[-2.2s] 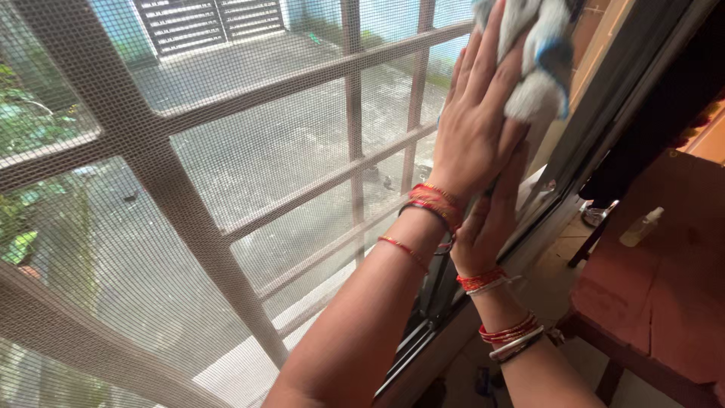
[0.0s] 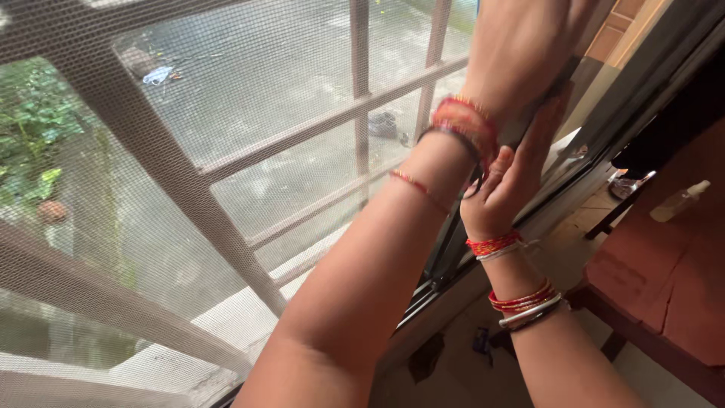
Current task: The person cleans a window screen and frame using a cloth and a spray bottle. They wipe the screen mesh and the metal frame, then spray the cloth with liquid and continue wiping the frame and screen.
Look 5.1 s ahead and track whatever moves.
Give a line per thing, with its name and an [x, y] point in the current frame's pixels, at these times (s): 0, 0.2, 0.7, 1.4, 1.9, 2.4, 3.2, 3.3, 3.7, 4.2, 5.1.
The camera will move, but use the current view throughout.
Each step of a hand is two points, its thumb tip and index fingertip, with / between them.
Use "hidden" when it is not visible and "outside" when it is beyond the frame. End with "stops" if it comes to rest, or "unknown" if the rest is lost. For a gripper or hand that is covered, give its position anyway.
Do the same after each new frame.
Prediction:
white cloth with blue trim: hidden hidden [587, 64] [535, 94] [552, 82] [529, 110] [530, 93] [521, 104] [484, 151] [499, 134] [485, 158]
right hand: [511, 148]/[552, 103] [512, 148]/[557, 105] [505, 148]/[554, 109] [506, 146]/[547, 109] [528, 190]/[533, 118] [532, 196]/[565, 101] [531, 191]/[525, 121] [529, 193]/[532, 120] [529, 193]/[552, 109] [540, 187]/[545, 109] [522, 207]/[551, 120]

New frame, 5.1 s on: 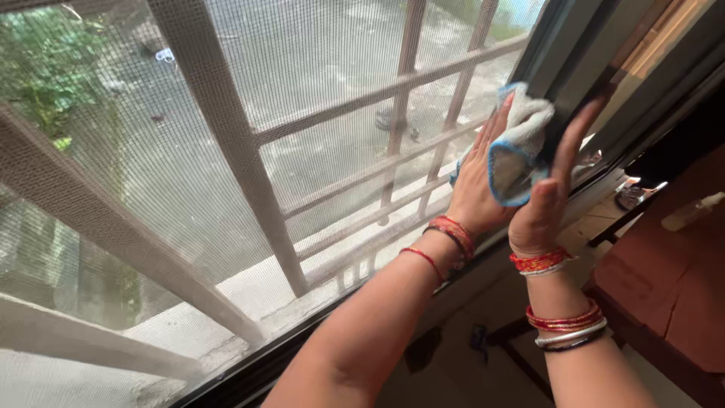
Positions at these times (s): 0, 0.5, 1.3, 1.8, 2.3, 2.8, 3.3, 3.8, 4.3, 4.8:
white cloth with blue trim: [518, 145] [520, 150] [484, 191] [511, 158] [473, 216] [441, 217] [444, 221] [466, 223] [483, 154] [541, 102]
left hand: [544, 177]/[528, 105] [534, 184]/[524, 125] [504, 210]/[499, 165] [509, 189]/[494, 139] [479, 232]/[480, 193] [440, 216]/[447, 203] [418, 220]/[429, 213] [429, 229]/[425, 217] [477, 148]/[470, 129] [544, 136]/[527, 78]
right hand: [559, 189]/[591, 109] [565, 196]/[600, 114] [496, 172]/[583, 130] [497, 169]/[581, 131] [502, 176]/[576, 132] [464, 223]/[492, 202] [449, 229]/[446, 218] [474, 204]/[479, 220] [575, 130]/[594, 115] [591, 123]/[641, 59]

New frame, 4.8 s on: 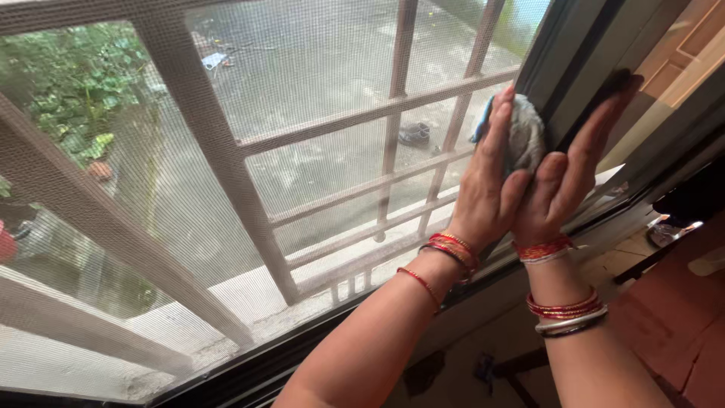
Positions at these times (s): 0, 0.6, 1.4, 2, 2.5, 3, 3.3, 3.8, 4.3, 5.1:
white cloth with blue trim: [520, 134] [564, 66] [611, 34] outside [628, 88] [533, 98] [579, 42] [509, 141] [461, 210] [448, 230]
left hand: [523, 167]/[505, 110] [566, 119]/[541, 51] [595, 101]/[606, 38] [643, 45]/outside [647, 52]/outside [539, 168]/[539, 112] [580, 143]/[586, 82] [514, 208]/[522, 164] [481, 261]/[475, 225] [471, 276]/[461, 241]
right hand: [564, 158]/[616, 100] [576, 172]/[618, 93] [562, 174]/[612, 95] [543, 173]/[591, 107] [542, 178]/[611, 104] [547, 189]/[631, 95] [551, 191]/[637, 85] [554, 190]/[622, 92] [540, 197]/[619, 104] [541, 194]/[619, 111]

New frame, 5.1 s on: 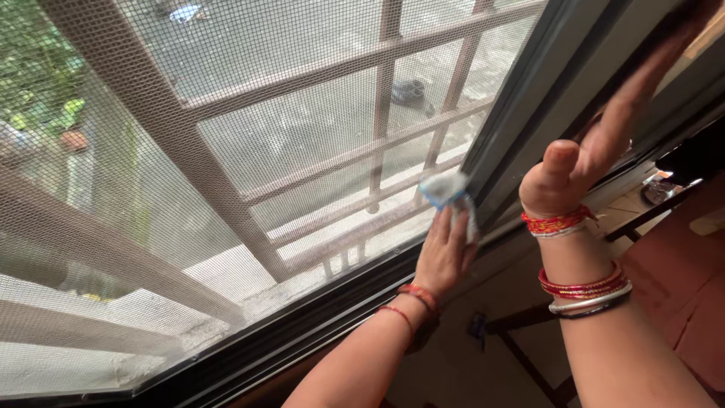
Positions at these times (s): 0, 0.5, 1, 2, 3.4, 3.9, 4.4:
white cloth with blue trim: [450, 197] [453, 198] [452, 198] [564, 42] hidden hidden outside
left hand: [474, 245]/[464, 209] [478, 242]/[465, 201] [465, 241]/[473, 204] [553, 115]/[570, 65] unknown
right hand: [565, 157]/[671, 49] [563, 152]/[667, 50] [564, 146]/[669, 48] [570, 152]/[672, 30] [565, 137]/[676, 28] [573, 137]/[682, 32] [573, 132]/[665, 40]

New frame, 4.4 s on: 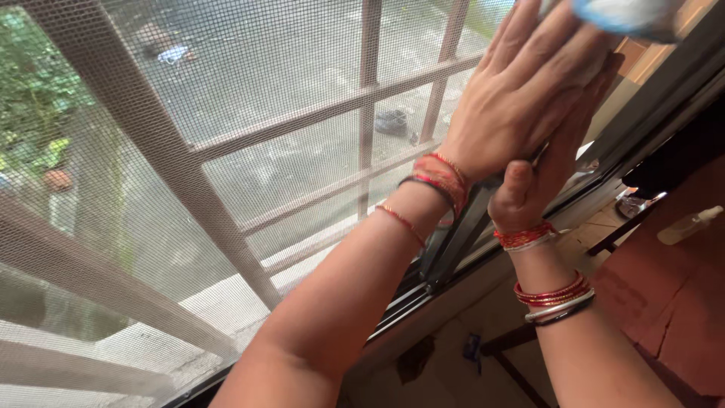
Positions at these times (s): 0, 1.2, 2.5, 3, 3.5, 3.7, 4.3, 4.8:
white cloth with blue trim: [623, 18] hidden hidden [620, 51] [574, 68] [563, 83] [481, 160] [442, 209]
right hand: [523, 168]/[589, 91] [526, 170]/[598, 91] [532, 161]/[599, 84] [536, 185]/[529, 134] [541, 196]/[607, 83] [535, 198]/[596, 85] [515, 210]/[579, 106] [513, 196]/[582, 101]

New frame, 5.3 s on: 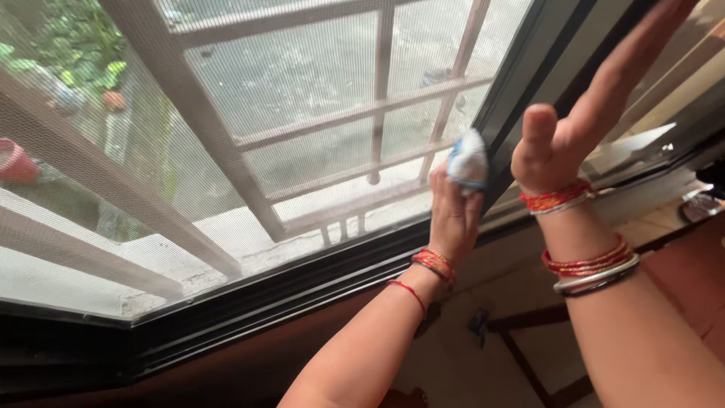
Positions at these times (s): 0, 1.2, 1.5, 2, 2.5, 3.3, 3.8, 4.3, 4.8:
white cloth with blue trim: [468, 161] [427, 228] [427, 210] [411, 248] [382, 267] [383, 264] [367, 271] [417, 247] [607, 224]
left hand: [477, 188]/[463, 159] [429, 266]/[424, 230] [398, 272]/[398, 235] [349, 298]/[348, 260] [350, 298]/[350, 253] [353, 304]/[342, 245] [352, 317]/[337, 247] [428, 276]/[403, 224] [598, 247]/[614, 220]
right hand: [536, 127]/[655, 23] [460, 169]/[500, 115] [411, 243]/[402, 223] [404, 242]/[405, 231] [384, 267]/[380, 251] [380, 255]/[388, 243] [365, 269]/[367, 252] [423, 230]/[424, 225] [630, 208]/[628, 205]

